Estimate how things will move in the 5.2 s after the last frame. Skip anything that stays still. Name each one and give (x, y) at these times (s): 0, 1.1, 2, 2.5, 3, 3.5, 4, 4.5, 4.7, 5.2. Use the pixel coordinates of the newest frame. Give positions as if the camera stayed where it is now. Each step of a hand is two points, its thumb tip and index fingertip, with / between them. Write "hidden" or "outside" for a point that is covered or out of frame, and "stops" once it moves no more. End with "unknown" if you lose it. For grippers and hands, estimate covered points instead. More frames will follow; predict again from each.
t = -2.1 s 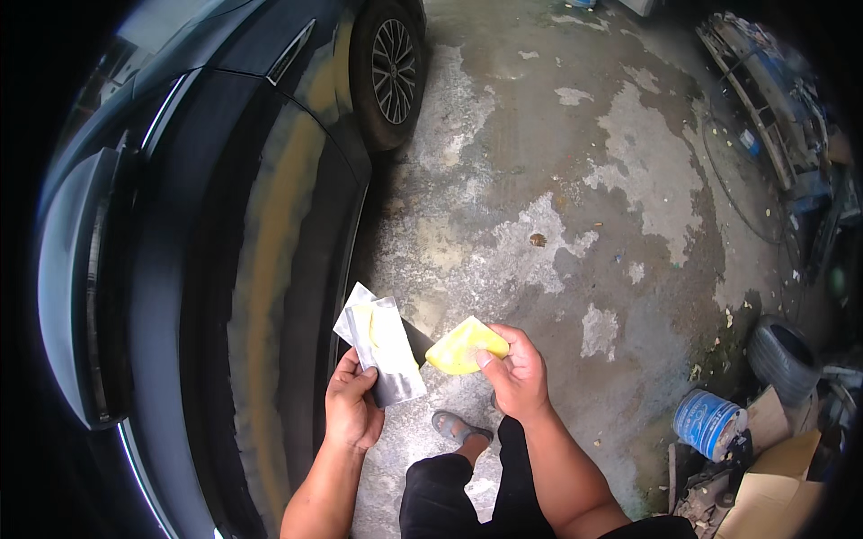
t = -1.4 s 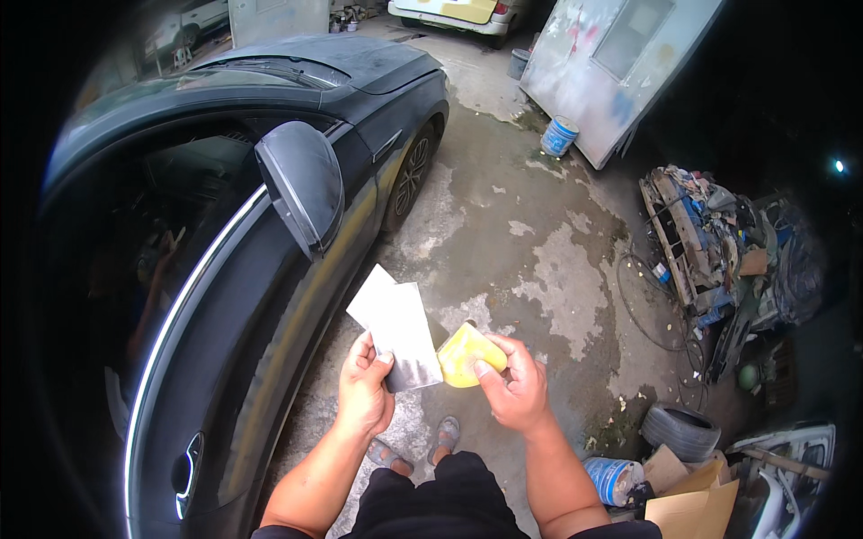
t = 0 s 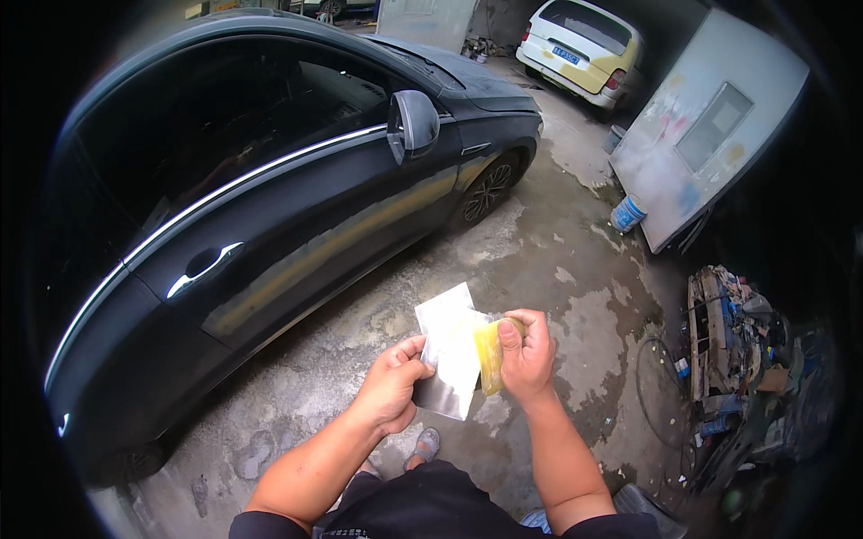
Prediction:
metal putty plates with filler: (449, 350) (334, 464) outside (415, 506) (518, 344) (568, 222) (613, 194) (623, 169) (616, 160) (594, 138)
yellow plastic spreader: (494, 353) (502, 443) (507, 479) (578, 427) (612, 375) (632, 310) (643, 203) (638, 179) (636, 171) (608, 147)
left hand: (432, 369)/(449, 341) (335, 491)/(319, 456) outside (418, 526)/(397, 507) (519, 364)/(508, 339) (566, 228)/(562, 216) (611, 196)/(608, 189) (623, 173)/(620, 167) (616, 164)/(611, 158) (594, 143)/(591, 137)
right hand: (499, 324)/(509, 317) (521, 417)/(517, 414) (509, 483)/(504, 473) (581, 428)/(577, 421) (614, 376)/(612, 369) (634, 312)/(631, 307) (646, 211)/(645, 202) (641, 184)/(638, 181) (638, 177)/(635, 172) (611, 150)/(607, 148)

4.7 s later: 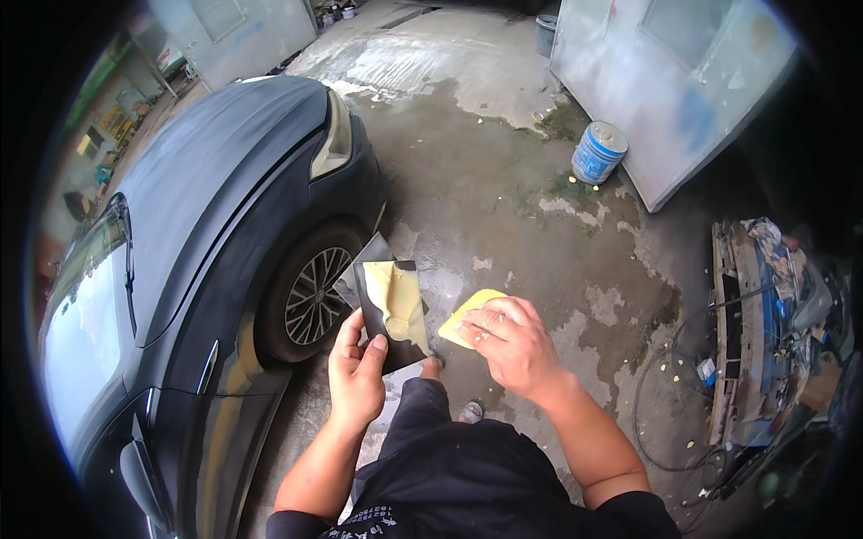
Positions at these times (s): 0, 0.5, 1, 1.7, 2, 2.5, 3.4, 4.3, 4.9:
metal putty plates with filler: (388, 302) (365, 184) (340, 197) (382, 272) (375, 265) stops
yellow plastic spreader: (471, 317) (407, 189) (430, 184) (404, 221) (390, 211) (381, 214) (387, 212) (388, 203) (382, 210)
left hand: (381, 338)/(372, 303) (356, 216)/(352, 190) (333, 214)/(330, 197) (381, 280)/(376, 272) (375, 272)/(369, 264) stops
right hand: (475, 345)/(461, 330) (412, 205)/(403, 198) (439, 183)/(433, 179) (407, 222)/(404, 218) (394, 213)/(391, 208) (386, 222)/(384, 214) (393, 217)/(389, 210) (396, 209)/(391, 202) (390, 218)/(385, 210)

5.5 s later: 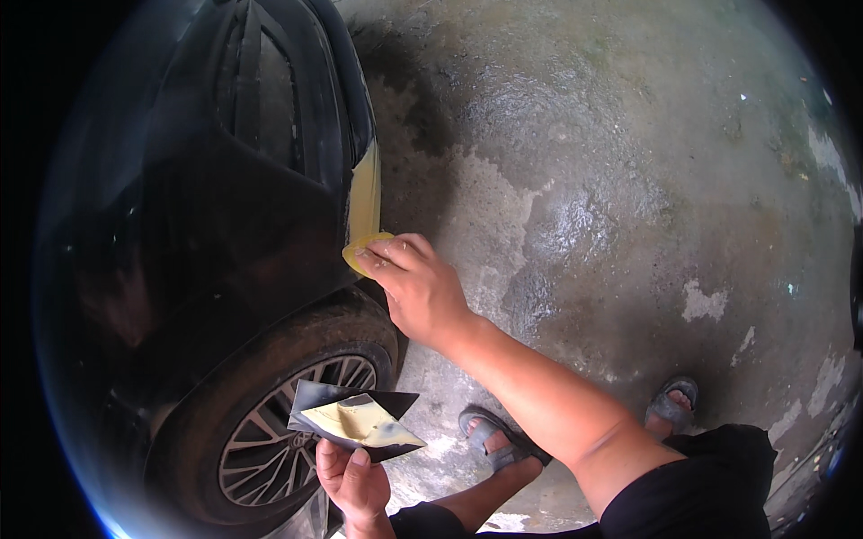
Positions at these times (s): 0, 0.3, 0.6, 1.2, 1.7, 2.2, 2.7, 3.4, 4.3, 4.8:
metal putty plates with filler: (355, 420) (353, 420) (354, 422) (354, 420) (358, 417) (356, 412) (354, 406) (340, 378) (356, 407) (355, 412)
yellow plastic spreader: (365, 252) (390, 239) (387, 168) (395, 148) (400, 160) (402, 153) (376, 249) (437, 391) (384, 132) (372, 148)
right hand: (391, 280)/(364, 255) (410, 259)/(384, 240) (408, 197)/(377, 185) (429, 172)/(398, 154) (426, 182)/(394, 166) (429, 176)/(401, 155) (406, 278)/(373, 254) (459, 391)/(433, 372) (416, 128)/(388, 125) (392, 149)/(372, 148)

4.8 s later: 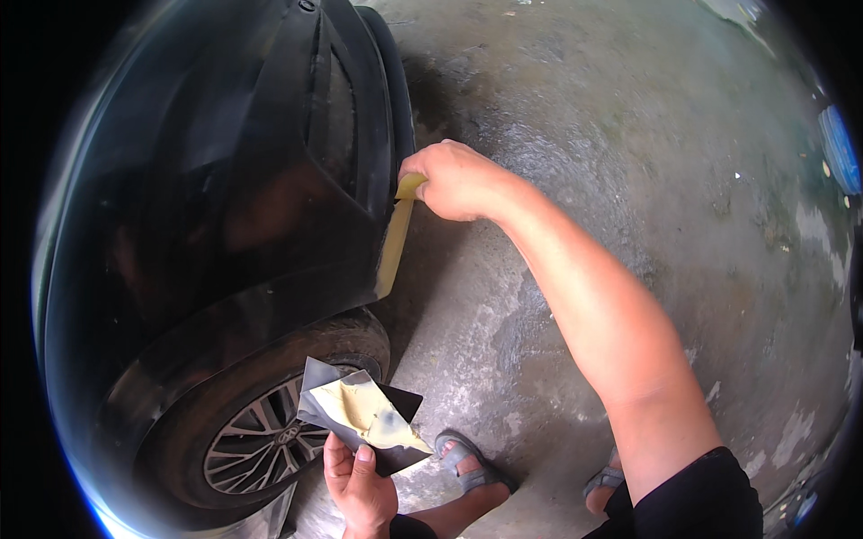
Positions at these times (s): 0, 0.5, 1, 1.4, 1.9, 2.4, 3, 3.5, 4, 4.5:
metal putty plates with filler: (359, 414) (357, 419) (364, 415) (360, 415) (357, 416) (340, 407) (330, 316) (333, 270) (240, 86) (237, 76)
yellow plastic spreader: (410, 186) (447, 209) (450, 217) (429, 179) (398, 252) (407, 299) (435, 328) (404, 305) (457, 217) (414, 191)
right hand: (428, 191)/(408, 185) (444, 207)/(421, 199) (458, 220)/(447, 203) (444, 191)/(434, 175) (409, 272)/(396, 253) (426, 314)/(414, 298) (449, 387)/(428, 373) (424, 377)/(397, 352) (470, 225)/(461, 210) (430, 205)/(419, 187)

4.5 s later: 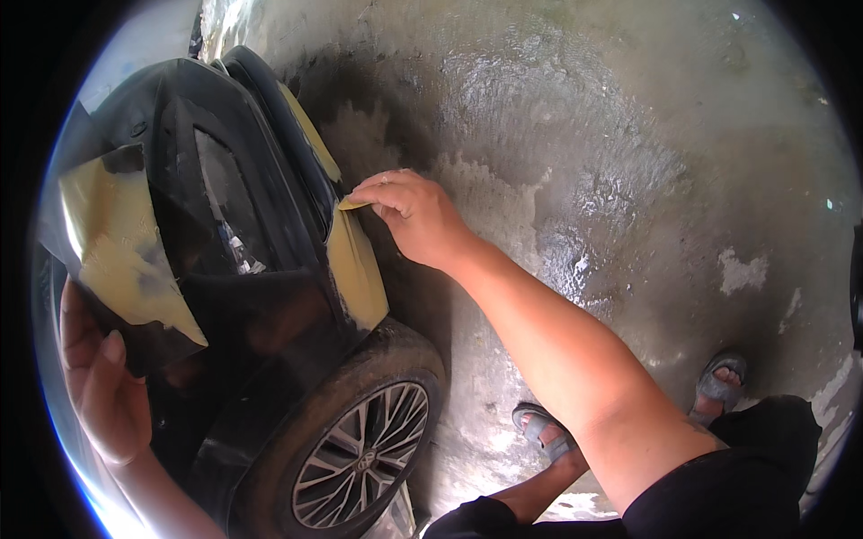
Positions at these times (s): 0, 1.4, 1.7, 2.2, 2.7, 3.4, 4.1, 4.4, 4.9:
metal putty plates with filler: (119, 249) (124, 234) (121, 239) (122, 258) (116, 257) (124, 256) (124, 253) (118, 239) (223, 305)
yellow plastic spreader: (355, 202) (407, 300) (380, 212) (387, 226) (372, 207) (361, 214) (390, 331) (445, 251) (376, 266)
left hand: (105, 340)/(90, 268) (100, 319)/(88, 264) (99, 327)/(83, 269) (101, 337)/(85, 280) (100, 338)/(84, 282) (101, 342)/(85, 285) (103, 348)/(88, 290) (100, 331)/(91, 267) (226, 388)/(200, 310)
right hand: (381, 206)/(356, 197) (425, 305)/(404, 291) (397, 217)/(380, 204) (405, 234)/(386, 219) (396, 212)/(375, 199) (387, 217)/(360, 209) (413, 329)/(390, 321) (450, 255)/(450, 227) (405, 287)/(391, 209)

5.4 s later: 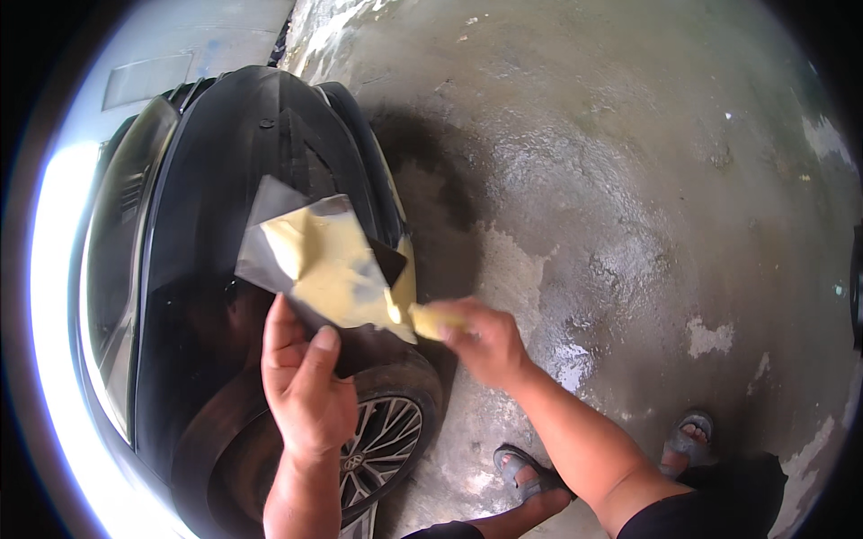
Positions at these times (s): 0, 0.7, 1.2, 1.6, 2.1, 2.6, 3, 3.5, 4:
metal putty plates with filler: (324, 263) (264, 405) (262, 419) (271, 426) (267, 436) (266, 431) (259, 428) (264, 437) (269, 363)
yellow plastic spreader: (437, 321) (427, 254) (424, 261) (419, 313) (427, 340) (453, 288) (444, 258) (448, 278) (365, 270)
left hand: (324, 336)/(297, 280) (281, 453)/(247, 408) (281, 465)/(245, 423) (289, 471)/(254, 425) (284, 476)/(250, 436) (284, 477)/(251, 436) (275, 478)/(242, 434) (282, 484)/(245, 441) (295, 440)/(254, 382)
right hand: (449, 324)/(444, 304) (431, 246)/(431, 232) (426, 266)/(423, 255) (427, 319)/(421, 309) (436, 348)/(431, 337) (456, 291)/(454, 277) (450, 262)/(441, 247) (455, 274)/(446, 265) (424, 283)/(369, 262)

